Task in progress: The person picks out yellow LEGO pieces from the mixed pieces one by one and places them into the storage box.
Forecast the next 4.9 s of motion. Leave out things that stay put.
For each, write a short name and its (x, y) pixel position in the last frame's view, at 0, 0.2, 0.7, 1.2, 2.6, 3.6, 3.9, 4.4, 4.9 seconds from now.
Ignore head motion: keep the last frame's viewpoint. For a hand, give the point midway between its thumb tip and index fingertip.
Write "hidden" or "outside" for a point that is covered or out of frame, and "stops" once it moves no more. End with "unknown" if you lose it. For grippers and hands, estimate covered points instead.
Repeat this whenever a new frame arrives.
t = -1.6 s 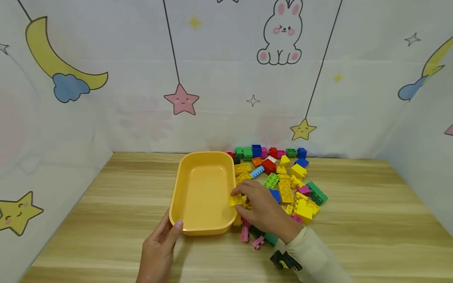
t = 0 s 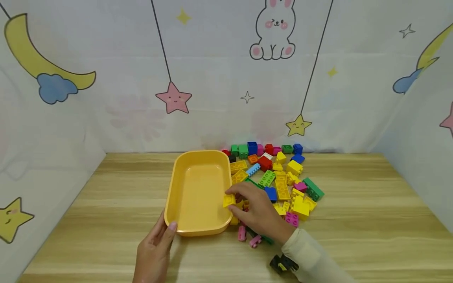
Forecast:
flat square yellow LEGO piece: (229, 200) (228, 200) (228, 201) (228, 201) (229, 197) (228, 198) (227, 198) (209, 221) (209, 221)
right hand: (223, 198) (223, 198) (222, 198) (222, 199) (223, 197) (223, 197) (223, 196) (249, 193) (298, 208)

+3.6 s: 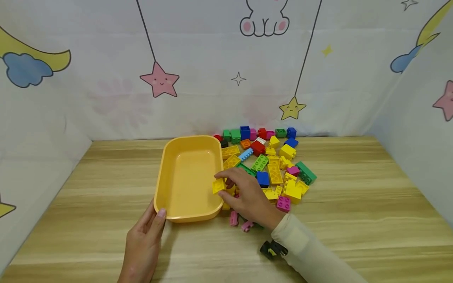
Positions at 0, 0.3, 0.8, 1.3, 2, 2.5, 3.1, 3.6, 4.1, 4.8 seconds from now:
flat square yellow LEGO piece: (219, 186) (218, 185) (197, 209) stops
tall square yellow LEGO brick: (292, 190) (292, 190) (294, 191) (296, 191) (233, 181) (222, 183) (218, 185) stops
right hand: (213, 184) (214, 184) (241, 180) (291, 194) (233, 180) (219, 183) (216, 187) (216, 187) (216, 187) (213, 189)

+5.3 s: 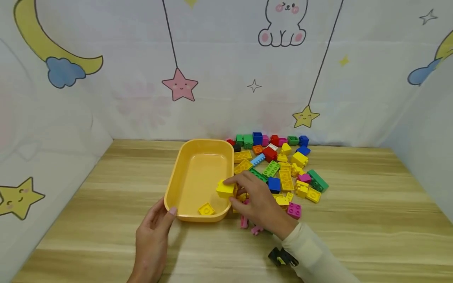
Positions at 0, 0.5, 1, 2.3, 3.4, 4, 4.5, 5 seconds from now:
tall square yellow LEGO brick: (226, 189) (225, 189) (227, 188) (227, 188) (216, 190) stops
small narrow yellow LEGO brick: (302, 191) (302, 191) (302, 191) (302, 191) (302, 191) (302, 191) (300, 192) (248, 178)
right hand: (223, 191) (223, 190) (224, 190) (223, 190) (228, 184) (296, 183) (295, 189) (245, 178)

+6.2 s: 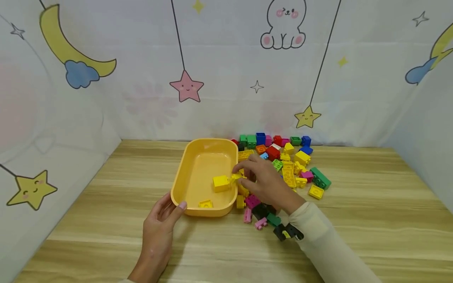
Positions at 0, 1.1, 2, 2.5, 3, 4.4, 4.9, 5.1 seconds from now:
small narrow yellow LEGO brick: (236, 178) (234, 182) (234, 181) (233, 181) (232, 182) (214, 203) stops
small square yellow LEGO piece: (301, 182) (301, 182) (301, 182) (301, 182) (301, 182) (297, 176) (238, 179) (236, 183)
right hand: (232, 177) (232, 180) (232, 179) (232, 179) (231, 180) (290, 179) (238, 180) (234, 184)

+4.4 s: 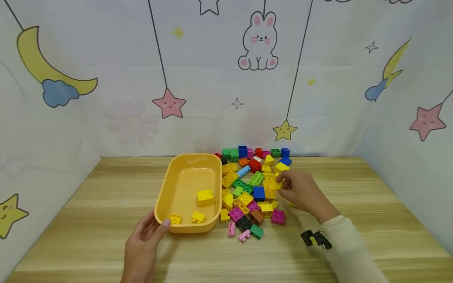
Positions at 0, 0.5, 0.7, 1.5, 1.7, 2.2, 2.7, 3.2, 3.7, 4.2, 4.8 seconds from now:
small square yellow LEGO piece: (276, 186) (221, 191) (219, 195) (220, 197) (221, 196) (221, 195) (218, 196) (216, 197) stops
right hand: (271, 188) (222, 192) (217, 196) (217, 199) (219, 197) (219, 197) (215, 196) (213, 197) stops

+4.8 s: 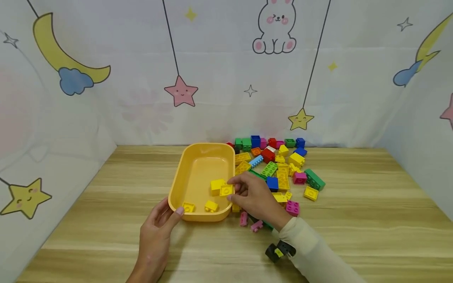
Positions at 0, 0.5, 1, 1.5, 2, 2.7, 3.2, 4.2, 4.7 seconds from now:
small square yellow LEGO piece: (226, 190) (226, 190) (226, 190) (226, 189) (226, 190) (215, 204) stops
long flat yellow LEGO piece: (283, 180) (283, 180) (283, 180) (283, 180) (283, 180) (283, 180) (281, 177) (244, 179) (236, 185)
right hand: (224, 190) (224, 190) (224, 189) (224, 189) (224, 189) (280, 161) (276, 184) (250, 181) (241, 187)

